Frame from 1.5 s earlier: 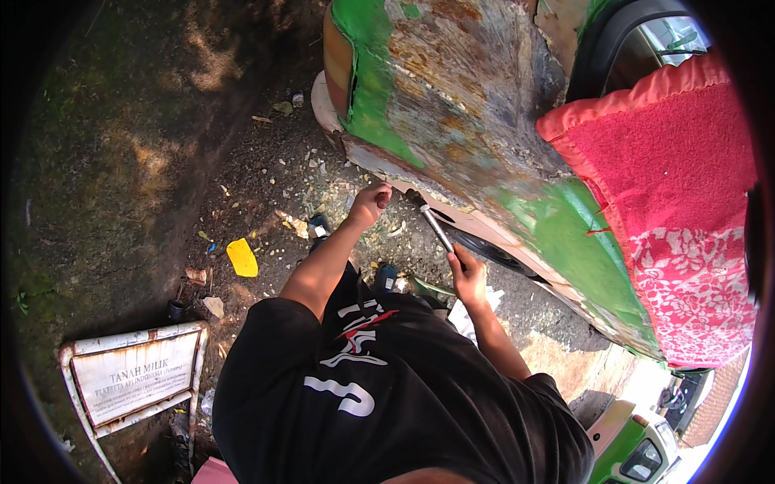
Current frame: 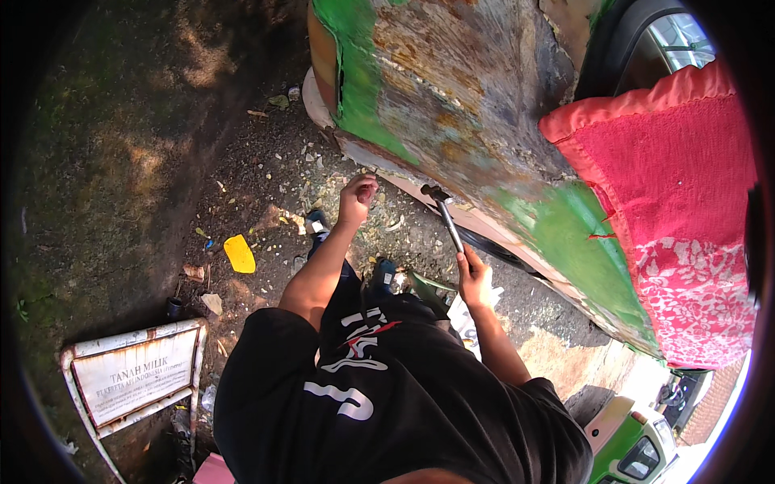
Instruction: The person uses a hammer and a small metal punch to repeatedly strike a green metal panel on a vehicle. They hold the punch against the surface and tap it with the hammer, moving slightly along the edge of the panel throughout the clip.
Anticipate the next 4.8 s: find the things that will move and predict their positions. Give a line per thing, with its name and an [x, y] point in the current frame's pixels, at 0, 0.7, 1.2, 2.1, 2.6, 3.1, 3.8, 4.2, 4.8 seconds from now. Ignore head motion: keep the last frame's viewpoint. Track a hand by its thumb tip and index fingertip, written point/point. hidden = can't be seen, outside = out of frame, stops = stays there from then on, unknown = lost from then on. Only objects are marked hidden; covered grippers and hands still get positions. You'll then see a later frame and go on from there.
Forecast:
hammer with metal handle: [449, 223] [437, 234] [430, 213] [421, 190] [434, 204] [401, 186] [424, 181] [428, 191] [400, 210]
small punch with reddish handle: [366, 190] [370, 180] [366, 178] [375, 172] [364, 176] [369, 172] [363, 179] [371, 185] [380, 181]
left hand: [374, 190]/[374, 183] [383, 179]/[380, 178] [378, 181]/[376, 178] [385, 177]/[384, 176] [379, 177]/[377, 175] [380, 172]/[378, 173] [379, 179]/[376, 175] [385, 183]/[383, 182] [386, 182]/[386, 180]
right hand: [459, 254]/[463, 245] [451, 262]/[455, 252] [444, 245]/[451, 234] [434, 225]/[439, 213] [445, 236]/[450, 225] [429, 216]/[429, 197] [445, 215]/[446, 196] [450, 224]/[450, 206] [432, 242]/[427, 223]

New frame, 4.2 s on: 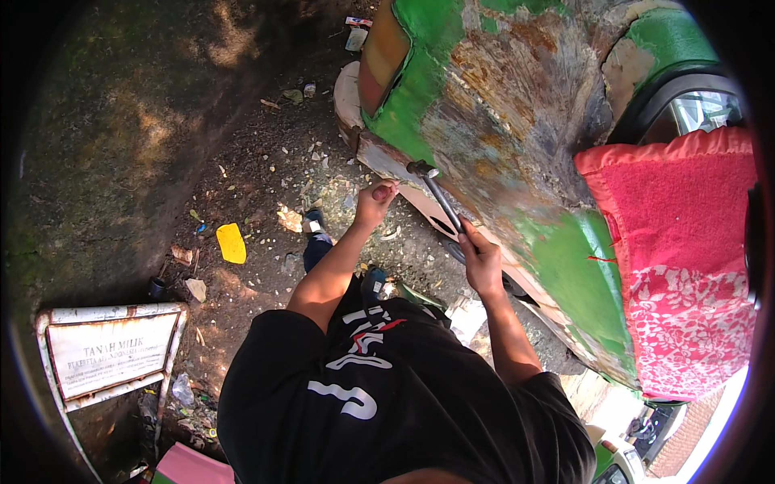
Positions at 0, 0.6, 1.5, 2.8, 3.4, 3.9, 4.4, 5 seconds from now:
hammer with metal handle: [443, 203] [414, 218] [446, 240] [475, 241] [462, 230] [388, 203] [390, 216] [403, 216]
small punch with reddish handle: [381, 191] [391, 188] [392, 198] [373, 194] [371, 189] [378, 181] [378, 186] [355, 181]
left hand: [396, 191]/[394, 190] [397, 190]/[397, 188] [398, 199]/[399, 198] [395, 190]/[392, 195] [392, 191]/[388, 194] [399, 185]/[392, 188] [397, 180]/[394, 189] [380, 178]/[383, 170]
right hand: [461, 237]/[462, 220] [441, 253]/[439, 233] [455, 272]/[460, 253] [484, 275]/[488, 258] [473, 265]/[478, 246] [431, 244]/[419, 219] [425, 251]/[417, 225] [430, 253]/[428, 231]

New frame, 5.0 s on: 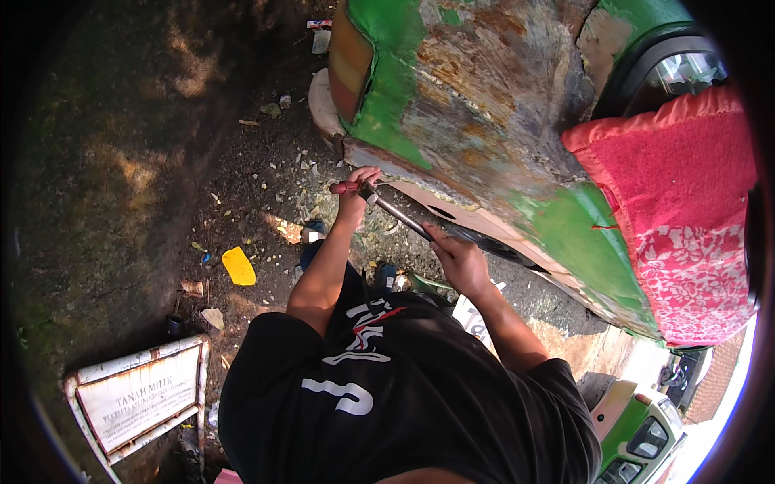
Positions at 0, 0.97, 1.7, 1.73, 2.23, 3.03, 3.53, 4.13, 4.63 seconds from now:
hammer with metal handle: [401, 215] [380, 201] [362, 203] [375, 203] [385, 219] [372, 204] [382, 208] [437, 212] [468, 219]
small punch with reddish handle: [348, 186] [363, 177] [364, 179] [365, 178] [364, 182] [367, 183] [372, 189] [365, 184] [366, 196]
left hand: [372, 178]/[373, 170] [384, 178]/[381, 181] [388, 180]/[383, 182] [388, 181]/[384, 183] [382, 180]/[378, 186] [387, 181]/[382, 185] [392, 187]/[387, 192] [387, 182]/[386, 183] [389, 193]/[389, 194]
right hand: [434, 247]/[429, 226] [423, 233]/[406, 210] [416, 234]/[396, 211] [421, 235]/[401, 212] [426, 252]/[415, 227] [418, 235]/[404, 213] [427, 243]/[416, 216] [463, 248]/[462, 224] [485, 259]/[486, 238]

